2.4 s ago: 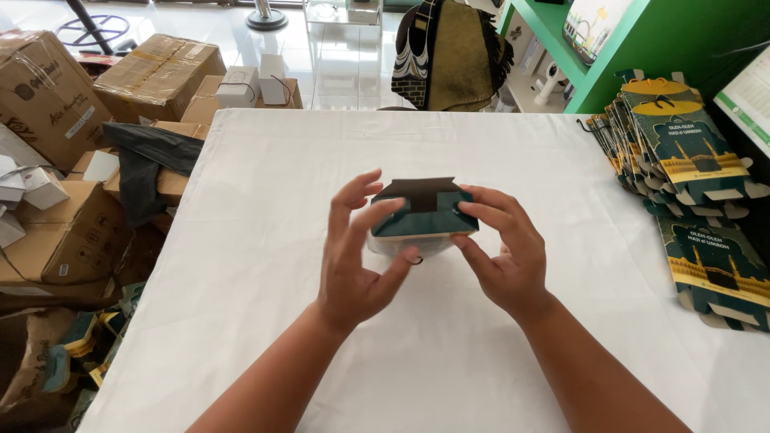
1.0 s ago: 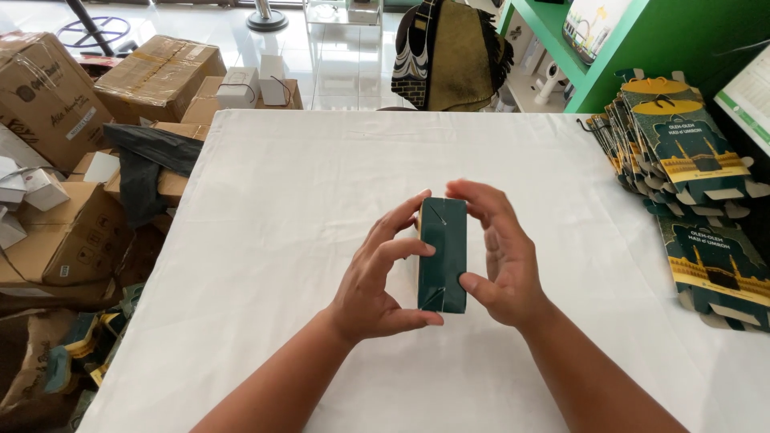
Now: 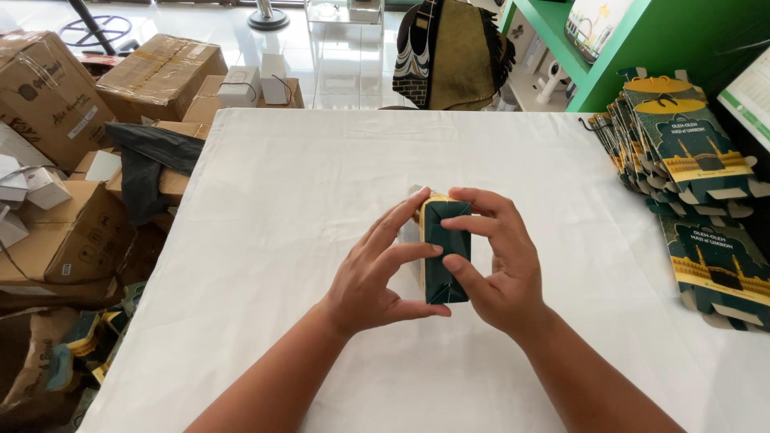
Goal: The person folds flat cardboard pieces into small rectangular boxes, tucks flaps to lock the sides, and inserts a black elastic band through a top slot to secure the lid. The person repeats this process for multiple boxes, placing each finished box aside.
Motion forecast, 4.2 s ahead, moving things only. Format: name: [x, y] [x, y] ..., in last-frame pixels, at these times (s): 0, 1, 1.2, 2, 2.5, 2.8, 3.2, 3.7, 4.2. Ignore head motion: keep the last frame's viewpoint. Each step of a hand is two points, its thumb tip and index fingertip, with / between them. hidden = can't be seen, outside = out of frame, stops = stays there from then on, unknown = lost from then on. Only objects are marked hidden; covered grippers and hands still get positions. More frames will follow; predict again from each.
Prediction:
green and gold cardboard gift box with black cord: [443, 249] [442, 248] [440, 246] [421, 226] [434, 224] [434, 226] [426, 226] [422, 234] [415, 162]
left hand: [456, 316]/[442, 251] [451, 312]/[426, 252] [443, 311]/[421, 249] [442, 262]/[407, 234] [428, 252]/[389, 194] [412, 241]/[399, 198] [404, 239]/[389, 215] [400, 237]/[388, 215] [389, 219]/[349, 178]
right hand: [448, 256]/[444, 221] [449, 240]/[458, 224] [454, 242]/[450, 225] [418, 270]/[450, 202] [463, 240]/[459, 208] [455, 250]/[481, 197] [458, 254]/[470, 216] [442, 253]/[469, 203] [433, 240]/[413, 248]

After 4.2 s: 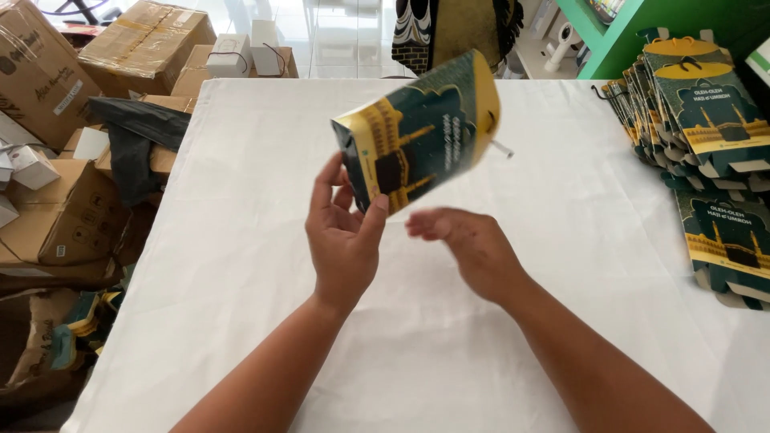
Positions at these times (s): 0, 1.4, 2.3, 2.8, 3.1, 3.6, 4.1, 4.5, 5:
green and gold cardboard gift box with black cord: [417, 135] [432, 205] [429, 207] [420, 218] [419, 223] [422, 226] [419, 222] [420, 227] [421, 219]
left hand: [389, 198]/[346, 154] [440, 247]/[389, 170] [435, 246]/[392, 178] [445, 253]/[381, 170] [427, 238]/[420, 218] [410, 228]/[409, 205] [410, 227]/[414, 207] [409, 223]/[384, 213] [402, 211]/[369, 189]
right hand: [436, 219]/[415, 228] [528, 183]/[461, 175] [480, 196]/[477, 170] [454, 222]/[463, 196] [454, 221]/[457, 194] [449, 229]/[447, 194] [445, 230]/[436, 202] [452, 222]/[465, 202] [446, 231]/[478, 191]

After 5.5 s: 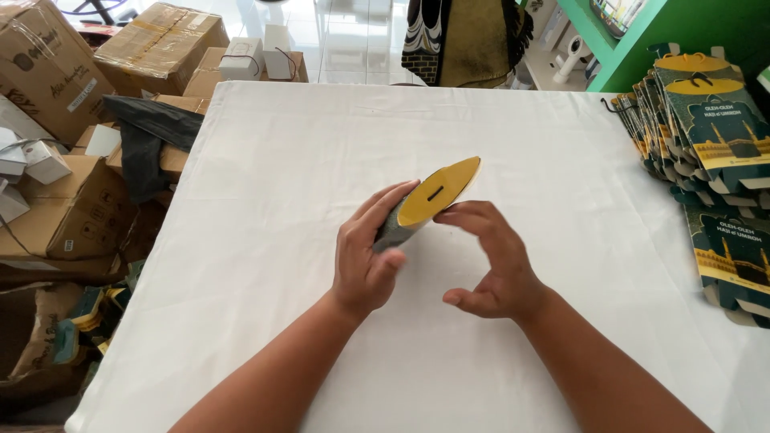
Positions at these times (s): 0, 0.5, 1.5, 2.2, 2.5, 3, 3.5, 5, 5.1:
green and gold cardboard gift box with black cord: [423, 207] [432, 223] [441, 229] [439, 232] [434, 229] [437, 233] [443, 229] [438, 247] [441, 243]
left hand: [405, 245]/[416, 187] [421, 235]/[420, 202] [418, 215]/[410, 214] [406, 214]/[410, 218] [400, 211]/[405, 217] [385, 209]/[411, 220] [435, 242]/[414, 188] [403, 219]/[410, 184] [405, 215]/[412, 183]
right hand: [443, 305]/[446, 218] [465, 225]/[480, 174] [480, 217]/[458, 208] [471, 215]/[448, 207] [470, 212]/[445, 206] [483, 208]/[447, 213] [498, 195]/[469, 192] [433, 145]/[419, 128] [439, 88]/[435, 69]

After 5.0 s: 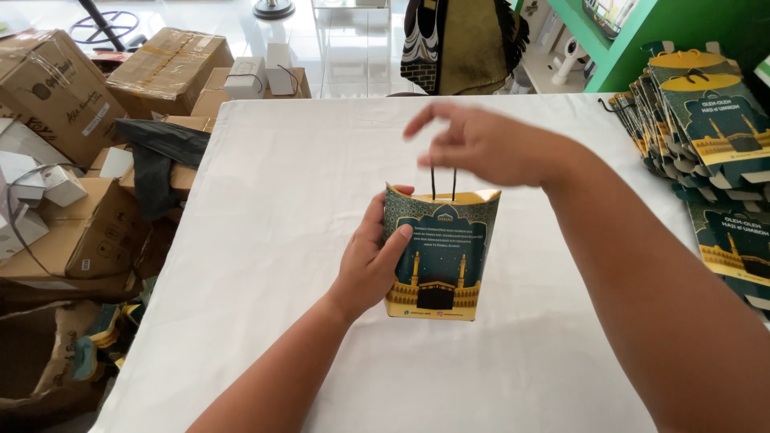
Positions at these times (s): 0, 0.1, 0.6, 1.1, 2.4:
green and gold cardboard gift box with black cord: [438, 254] [440, 250] [415, 225] [429, 209] [426, 210]
left hand: [402, 228]/[409, 194] [404, 224]/[410, 192] [374, 207]/[373, 171] [407, 215]/[376, 177] [416, 222]/[411, 200]
right hand: [427, 156]/[414, 140] [431, 101]/[427, 83] [448, 208]/[470, 159] [427, 269]/[468, 219] [451, 305]/[436, 236]

